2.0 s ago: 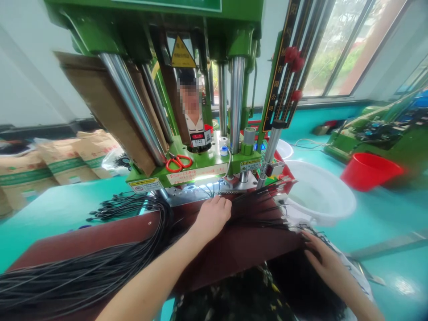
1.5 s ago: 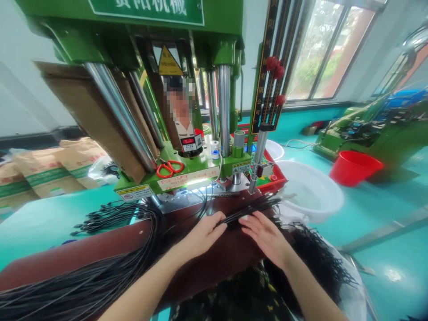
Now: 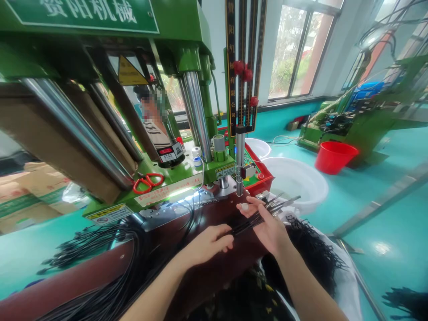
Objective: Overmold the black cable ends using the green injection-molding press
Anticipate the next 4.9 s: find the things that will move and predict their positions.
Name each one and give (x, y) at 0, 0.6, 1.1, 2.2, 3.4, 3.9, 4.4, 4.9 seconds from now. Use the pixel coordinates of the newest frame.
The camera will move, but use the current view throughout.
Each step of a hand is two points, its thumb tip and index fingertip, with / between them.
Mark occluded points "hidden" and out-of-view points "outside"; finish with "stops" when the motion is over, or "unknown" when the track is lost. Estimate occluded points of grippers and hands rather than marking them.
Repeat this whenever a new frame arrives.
bunch of black cables with metal plugs: (246, 223) (249, 214) (253, 214) (253, 211) (244, 251) (247, 256) (242, 260) (233, 256)
left hand: (233, 234)/(234, 242) (244, 212)/(239, 216) (245, 213)/(240, 216) (246, 217)/(244, 223) (249, 260)/(253, 264) (250, 240)/(256, 250) (243, 230)/(248, 241) (235, 230)/(240, 237)
right hand: (260, 204)/(250, 198) (258, 205)/(255, 204) (263, 203)/(265, 202) (270, 202)/(265, 206) (234, 249)/(221, 243) (229, 223)/(219, 225) (228, 233)/(217, 224) (218, 243)/(200, 230)

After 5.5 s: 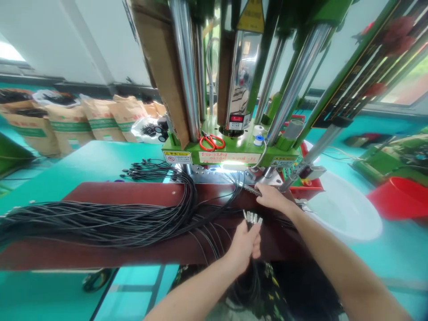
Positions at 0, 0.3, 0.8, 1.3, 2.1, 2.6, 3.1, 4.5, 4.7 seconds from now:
bunch of black cables with metal plugs: (251, 234) (255, 235) (269, 238) (258, 238) (262, 241) (259, 242) (259, 245) (256, 248) (256, 247)
metal plug-holder bar: hidden (264, 206) (277, 212) (277, 210) (267, 210) (271, 211) (266, 214) (267, 218) (266, 218)
left hand: (262, 221)/(255, 227) (269, 226)/(260, 228) (285, 235)/(275, 235) (270, 218)/(267, 225) (279, 230)/(268, 234) (273, 220)/(264, 226) (272, 221)/(265, 230) (258, 211)/(254, 221) (257, 211)/(254, 221)
right hand: (261, 197)/(257, 193) (279, 224)/(273, 219) (290, 227)/(280, 217) (291, 229)/(282, 219) (283, 234)/(275, 221) (287, 229)/(278, 221) (282, 235)/(274, 223) stops

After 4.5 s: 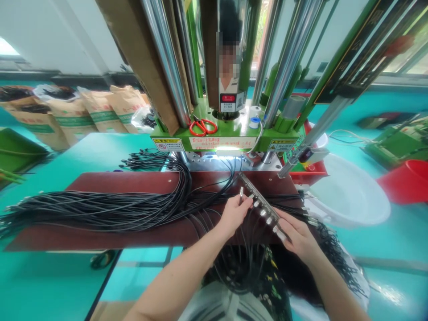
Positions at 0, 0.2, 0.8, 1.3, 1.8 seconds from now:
metal plug-holder bar: (262, 203) (262, 203) (259, 205) (260, 207) (256, 210)
left hand: (252, 196)/(248, 206) (252, 196)/(249, 206) (251, 198)/(246, 208) (245, 198)/(236, 216) (244, 197)/(231, 212)

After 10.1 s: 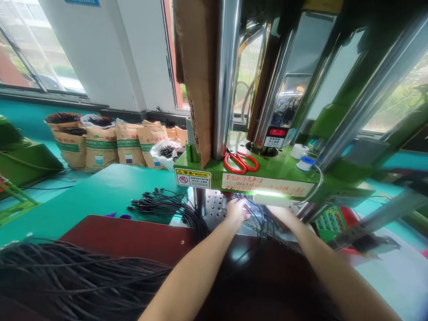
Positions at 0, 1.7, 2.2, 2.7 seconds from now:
right hand: (261, 197)/(262, 196) (259, 197)/(256, 198) (256, 199)/(251, 200) (256, 198)/(252, 198)

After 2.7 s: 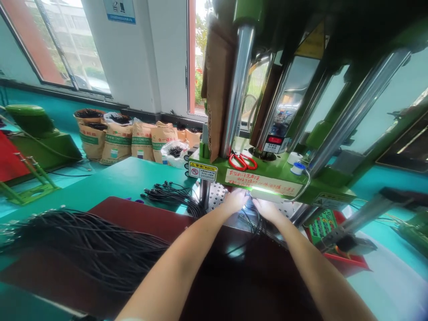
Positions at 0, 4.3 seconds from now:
bunch of black cables with metal plugs: (255, 226) (250, 243)
left hand: (248, 197)/(247, 195) (150, 318)/(143, 307)

